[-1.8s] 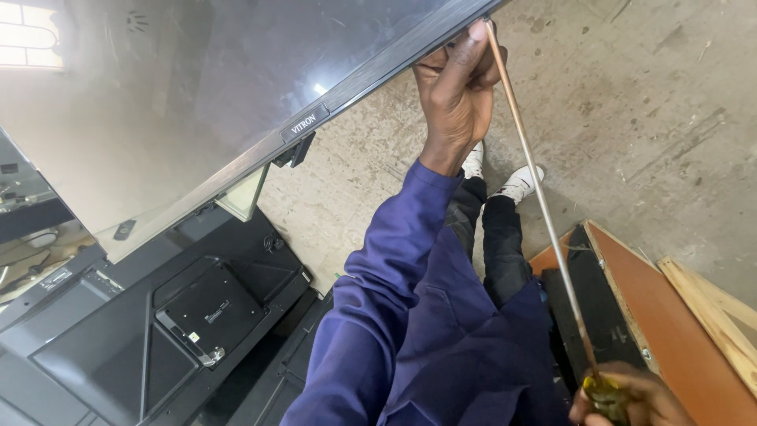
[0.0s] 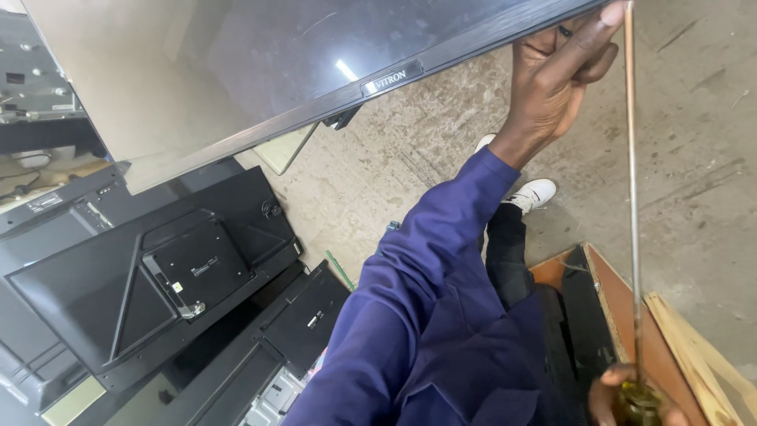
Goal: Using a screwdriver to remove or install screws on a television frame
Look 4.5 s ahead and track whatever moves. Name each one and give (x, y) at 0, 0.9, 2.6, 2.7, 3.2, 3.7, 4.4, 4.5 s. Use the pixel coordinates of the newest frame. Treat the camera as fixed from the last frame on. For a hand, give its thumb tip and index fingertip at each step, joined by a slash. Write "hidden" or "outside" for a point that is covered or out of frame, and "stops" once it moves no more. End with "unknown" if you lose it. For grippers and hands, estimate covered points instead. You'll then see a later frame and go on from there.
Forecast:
long screwdriver with yellow-green handle: (634, 219) (613, 223) (667, 199) (650, 216) (629, 221) (632, 223) (617, 210) (625, 227)
left hand: (619, 15)/(638, 13) (609, 18)/(605, 44) (624, 22)/(595, 76) (611, 20)/(548, 74) (613, 14)/(556, 69) (610, 12)/(550, 68) (606, 12)/(557, 62) (603, 13)/(554, 63)
right hand: (687, 388)/(620, 371) (626, 410)/(596, 374) (653, 357)/(689, 358) (680, 366)/(656, 355) (672, 371)/(613, 360) (657, 387)/(599, 360) (625, 370)/(628, 337) (643, 385)/(616, 342)

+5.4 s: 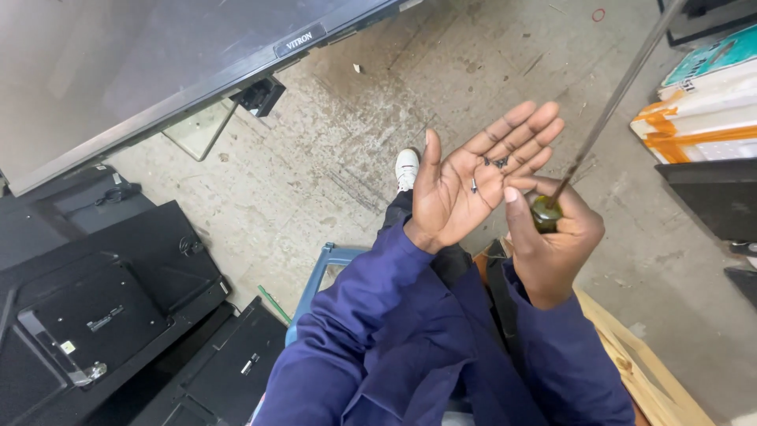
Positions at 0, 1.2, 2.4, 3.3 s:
long screwdriver with yellow-green handle: (609, 112) (504, 161) (391, 224) (383, 194)
left hand: (429, 131)/(531, 107) (419, 192)/(435, 189) (330, 101)/(336, 101) (314, 72)/(309, 87)
right hand: (513, 186)/(511, 189) (429, 192)/(429, 192) (408, 330)/(416, 296) (416, 306)/(416, 279)

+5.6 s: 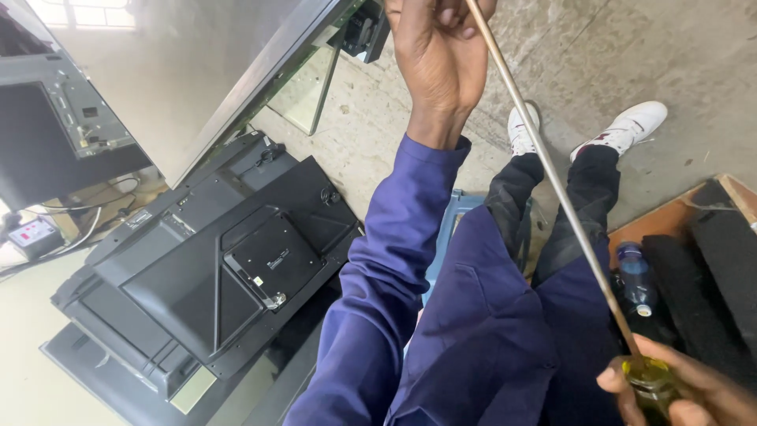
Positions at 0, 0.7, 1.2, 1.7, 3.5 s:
long screwdriver with yellow-green handle: (563, 199) (530, 194) (533, 193) (562, 197) hidden
left hand: outside/(425, 15) outside/(428, 31) outside/(465, 65) outside/(450, 47) outside
right hand: (668, 368)/(603, 363) (586, 385)/(589, 331) (588, 371)/(600, 321) (630, 356)/(600, 334) unknown

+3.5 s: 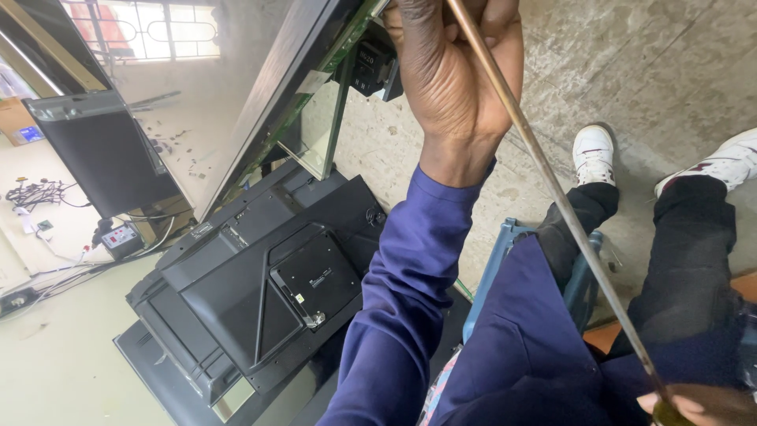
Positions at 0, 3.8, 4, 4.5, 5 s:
left hand: outside/(427, 15) (451, 11)/outside outside outside outside

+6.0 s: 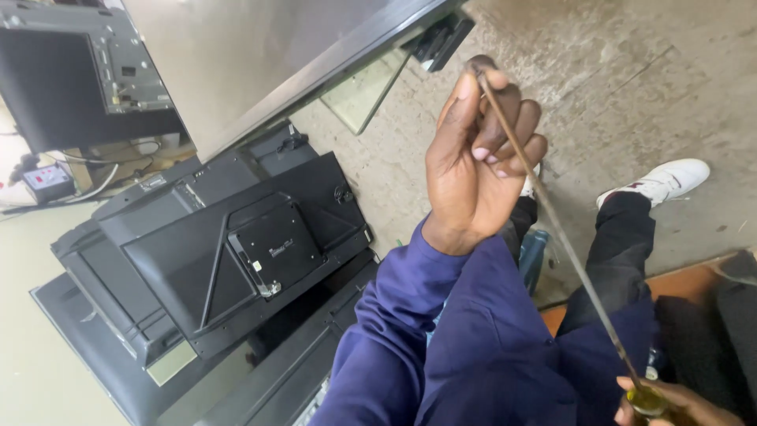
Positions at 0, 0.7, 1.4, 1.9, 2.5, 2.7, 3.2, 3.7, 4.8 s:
left hand: (473, 85)/(504, 80) (414, 104)/(433, 103) (412, 99)/(426, 98) (410, 95)/(424, 92) (407, 80)/(397, 59) (401, 82)/(390, 106) (393, 68)/(394, 101) (384, 70)/(390, 105) (377, 66)/(391, 102)

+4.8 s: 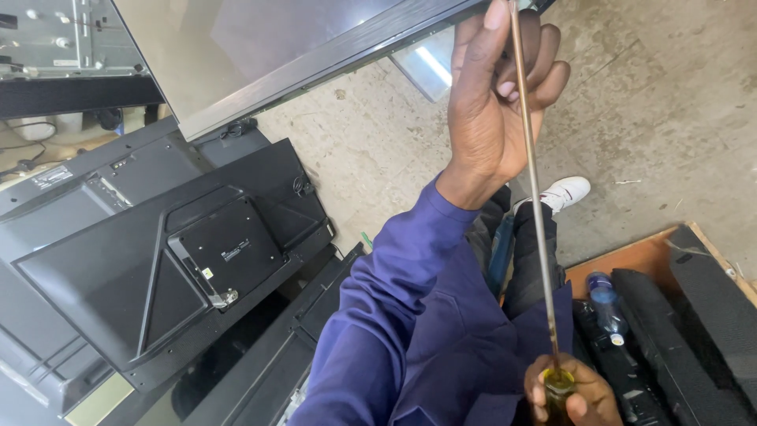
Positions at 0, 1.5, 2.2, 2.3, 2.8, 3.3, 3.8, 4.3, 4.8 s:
long screwdriver with yellow-green handle: (537, 207) (582, 198) (574, 212) (563, 219) (561, 217) (577, 216) (569, 204) (570, 222) (562, 217)
handful of small dark screws: hidden hidden hidden hidden (487, 69) (488, 105) (489, 114) (488, 113) hidden
left hand: (505, 14)/(500, 71) (502, 13)/(492, 79) (505, 23)/(482, 71) (501, 24)/(479, 72) (485, 73)/(471, 84) (450, 103)/(526, 11) (447, 105)/(537, 29) (464, 109)/(528, 44) (501, 55)/(488, 60)
right hand: (576, 410)/(547, 381) (591, 359)/(545, 382) (610, 375)/(562, 362) (604, 371)/(539, 385) (610, 405)/(546, 375) (604, 399)/(545, 390) (564, 408)/(556, 388) (600, 397)/(547, 388) (597, 374)/(538, 396)

